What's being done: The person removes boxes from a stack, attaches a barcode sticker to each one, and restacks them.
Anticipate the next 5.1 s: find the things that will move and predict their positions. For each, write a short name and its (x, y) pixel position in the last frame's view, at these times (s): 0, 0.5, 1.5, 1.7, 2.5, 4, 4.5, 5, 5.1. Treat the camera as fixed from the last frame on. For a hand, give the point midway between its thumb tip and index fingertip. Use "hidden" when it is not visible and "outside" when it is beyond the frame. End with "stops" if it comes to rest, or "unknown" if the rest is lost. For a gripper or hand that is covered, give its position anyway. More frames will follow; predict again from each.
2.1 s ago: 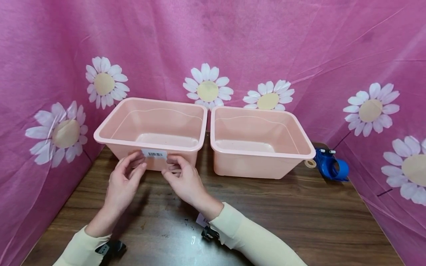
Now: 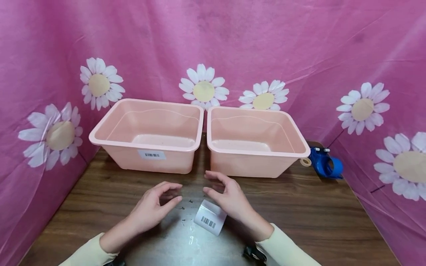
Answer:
white barcode sticker: (208, 222) (208, 222) (210, 223) (210, 223) (214, 212) (220, 151) (219, 154) stops
curled white sticker backing paper: (210, 217) (210, 217) (214, 216) (214, 216) (217, 204) (231, 137) (228, 140) (224, 141) (223, 141)
left hand: (185, 195) (197, 207) (203, 219) (202, 220) (203, 209) (198, 145) stops
right hand: (207, 182) (224, 197) (227, 226) (227, 225) (229, 210) (239, 147) stops

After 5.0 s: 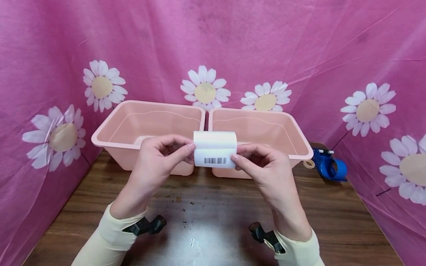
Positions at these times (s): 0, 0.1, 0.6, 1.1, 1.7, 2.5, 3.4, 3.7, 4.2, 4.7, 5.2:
white barcode sticker: (215, 160) (214, 158) (217, 144) (210, 165) (215, 164) (227, 154) (264, 169) (258, 174) (251, 180) (240, 174) (227, 163)
curled white sticker backing paper: (215, 149) (214, 148) (212, 134) (205, 143) (204, 143) (199, 139) (218, 203) (220, 216) (220, 211) stops
left hand: (198, 148) (197, 145) (204, 153) (212, 162) (210, 161) (188, 154) (207, 206) (213, 219) (210, 208) (228, 189) (241, 178)
right hand: (237, 154) (238, 152) (220, 159) (216, 163) (221, 161) (248, 152) (292, 169) (285, 173) (275, 180) (263, 174) (244, 170)

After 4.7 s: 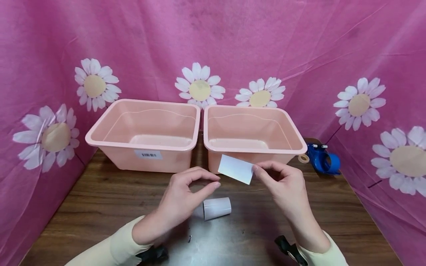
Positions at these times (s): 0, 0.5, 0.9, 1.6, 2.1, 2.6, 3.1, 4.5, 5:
white barcode sticker: (236, 169) (222, 159) (228, 158) (230, 163) (232, 160) (230, 159) (229, 156) (255, 161) (253, 159)
left hand: (224, 184) (237, 173) (237, 170) (233, 170) (229, 167) (223, 160) (221, 156) (248, 168) (248, 166)
right hand: (258, 169) (240, 165) (239, 166) (238, 165) (244, 156) (248, 159) (248, 159) (271, 165) (269, 162)

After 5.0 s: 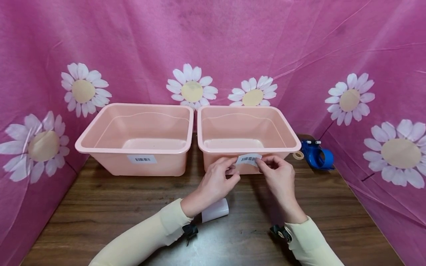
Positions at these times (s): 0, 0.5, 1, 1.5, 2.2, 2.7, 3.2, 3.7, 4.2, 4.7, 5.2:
left hand: (243, 166) (242, 169) (244, 174) (255, 174) (247, 172) (239, 171) (188, 183) (84, 157) (77, 145) (88, 141) (89, 140)
right hand: (264, 161) (265, 159) (265, 158) (259, 163) (260, 163) (264, 163) (278, 168) (302, 162) (308, 143) (299, 140) (296, 140)

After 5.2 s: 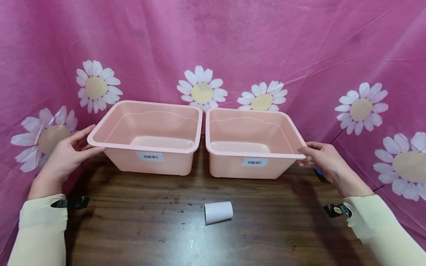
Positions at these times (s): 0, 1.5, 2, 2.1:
pink plastic bin: (254, 143) (261, 128) (272, 102) (268, 100)
white barcode sticker: (254, 162) (262, 145) (271, 122) (267, 120)
right hand: (304, 147) (322, 132) (340, 107) (337, 103)

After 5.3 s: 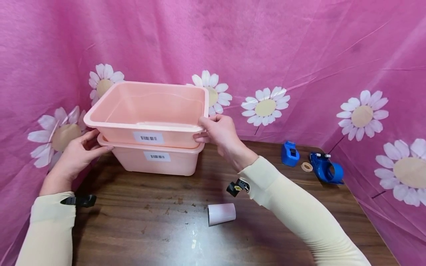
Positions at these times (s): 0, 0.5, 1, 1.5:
pink plastic bin: (150, 116) (152, 121) stops
right hand: (204, 122) (202, 130) (201, 134) (202, 137)

